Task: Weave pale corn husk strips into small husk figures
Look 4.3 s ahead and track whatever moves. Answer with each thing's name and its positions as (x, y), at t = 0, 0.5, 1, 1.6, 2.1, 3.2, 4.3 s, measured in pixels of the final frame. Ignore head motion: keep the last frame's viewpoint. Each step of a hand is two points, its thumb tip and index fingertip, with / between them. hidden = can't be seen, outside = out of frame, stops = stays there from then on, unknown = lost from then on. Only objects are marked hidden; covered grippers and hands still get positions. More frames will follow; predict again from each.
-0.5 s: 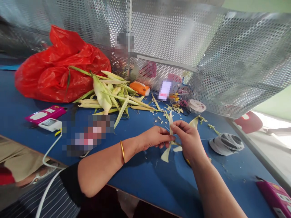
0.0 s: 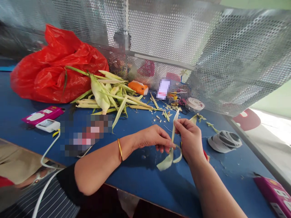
pale corn husk strip weaving: (172, 147) (170, 146) (162, 127) (161, 122) (163, 124) (162, 120) (164, 123)
left hand: (179, 146)/(172, 150) (180, 146)/(175, 152) (169, 119)/(164, 130) (163, 113)/(165, 123) (165, 123)/(164, 126) (167, 120)/(166, 119) (168, 121)/(163, 126)
right hand: (173, 120)/(174, 126) (171, 121)/(172, 126) (167, 126)/(165, 128) (173, 121)/(172, 126) (167, 126)/(165, 129) (162, 127)/(162, 133) (168, 125)/(165, 126)

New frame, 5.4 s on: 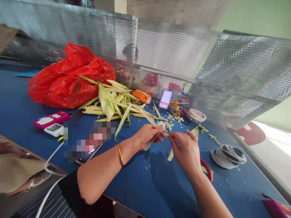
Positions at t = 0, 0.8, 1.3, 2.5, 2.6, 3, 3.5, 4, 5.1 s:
pale corn husk strip weaving: (165, 133) (166, 132) (168, 135) (167, 140) (168, 140) (163, 131) (165, 130) (169, 131) (167, 137)
left hand: (168, 128)/(166, 132) (171, 132)/(168, 132) (172, 134)/(170, 136) (175, 137)/(172, 144) (174, 141)/(172, 145) (168, 131)/(166, 133) (170, 131)/(169, 130) (168, 142)/(176, 131) (169, 136)/(170, 135)
right hand: (172, 136)/(168, 138) (170, 135)/(167, 132) (173, 134)/(170, 137) (171, 132)/(170, 138) (170, 133)/(169, 139) (166, 133)/(165, 134) (167, 134)/(168, 132) (169, 133)/(170, 139) (165, 140)/(170, 147)

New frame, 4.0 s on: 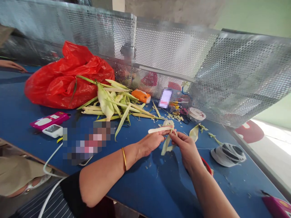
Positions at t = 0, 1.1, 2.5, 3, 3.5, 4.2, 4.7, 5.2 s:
pale corn husk strip weaving: (170, 131) (168, 136) (161, 136) (159, 131) (164, 136) (165, 136) (165, 133) (161, 131)
left hand: (168, 142)/(177, 130) (169, 135)/(171, 134) unknown
right hand: (170, 133)/(170, 139) (165, 139)/(171, 146) (166, 142)/(162, 143) (161, 146)/(159, 144) (166, 139)/(164, 140) (168, 132)/(168, 134) (166, 133)/(167, 136) (166, 135)/(167, 133)

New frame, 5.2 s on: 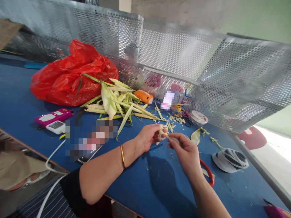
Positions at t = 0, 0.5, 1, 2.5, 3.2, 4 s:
pale corn husk strip weaving: (163, 133) (171, 141) (172, 141) (170, 134) (170, 133) (170, 137)
left hand: (163, 127)/(167, 128) (178, 136)/(173, 139) (179, 138)/(172, 141) (173, 135)/(171, 135) (171, 132)/(168, 133) (174, 139)/(171, 140)
right hand: (168, 137)/(169, 135) (177, 136)/(173, 135) (177, 135)/(176, 140) (173, 136)/(173, 134) (180, 142)/(176, 135) (192, 132)/(178, 127)

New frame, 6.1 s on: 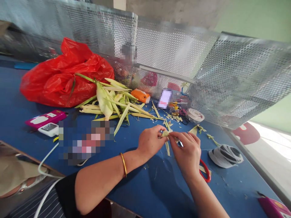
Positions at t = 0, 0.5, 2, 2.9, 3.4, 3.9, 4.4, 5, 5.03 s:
pale corn husk strip weaving: (165, 134) (166, 135) (166, 135) (165, 137) (172, 144) (174, 153) (175, 154) (172, 151) (172, 151)
left hand: (166, 138)/(167, 132) (165, 138)/(167, 128) (168, 138)/(169, 134) (166, 139)/(169, 135) (171, 147)/(176, 141) (172, 157)/(180, 153) (175, 160)/(178, 149) (173, 158)/(174, 138) (173, 158)/(173, 137)
right hand: (171, 135)/(170, 137) (173, 136)/(173, 134) (169, 134)/(170, 131) (169, 137)/(167, 138) (176, 131)/(174, 140) (170, 138)/(169, 142) (174, 134)/(173, 147) (168, 143)/(170, 145) (168, 143)/(169, 144)

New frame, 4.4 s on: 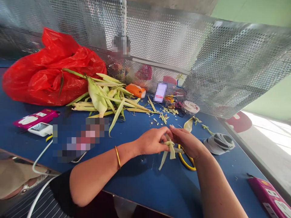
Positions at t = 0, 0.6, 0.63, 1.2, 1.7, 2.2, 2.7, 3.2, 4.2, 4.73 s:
pale corn husk strip weaving: (170, 145) (167, 142) (167, 142) (167, 141) (168, 147) (162, 130) (164, 132) (166, 134) (154, 121) (159, 120)
left hand: (170, 150)/(173, 140) (168, 149)/(169, 130) (168, 149)/(168, 130) (170, 148)/(172, 147) (173, 156)/(170, 156) (168, 135)/(165, 134) (170, 138)/(168, 137) (174, 138)/(168, 140) (162, 121)/(160, 123) (163, 126)/(166, 125)
right hand: (168, 126)/(168, 138) (163, 135)/(165, 137) (163, 135)/(165, 136) (165, 128)/(167, 130) (172, 121)/(173, 123) (169, 127)/(166, 125) (167, 128)/(164, 128) (170, 123)/(167, 126) (159, 129)/(158, 133) (155, 130)/(154, 140)

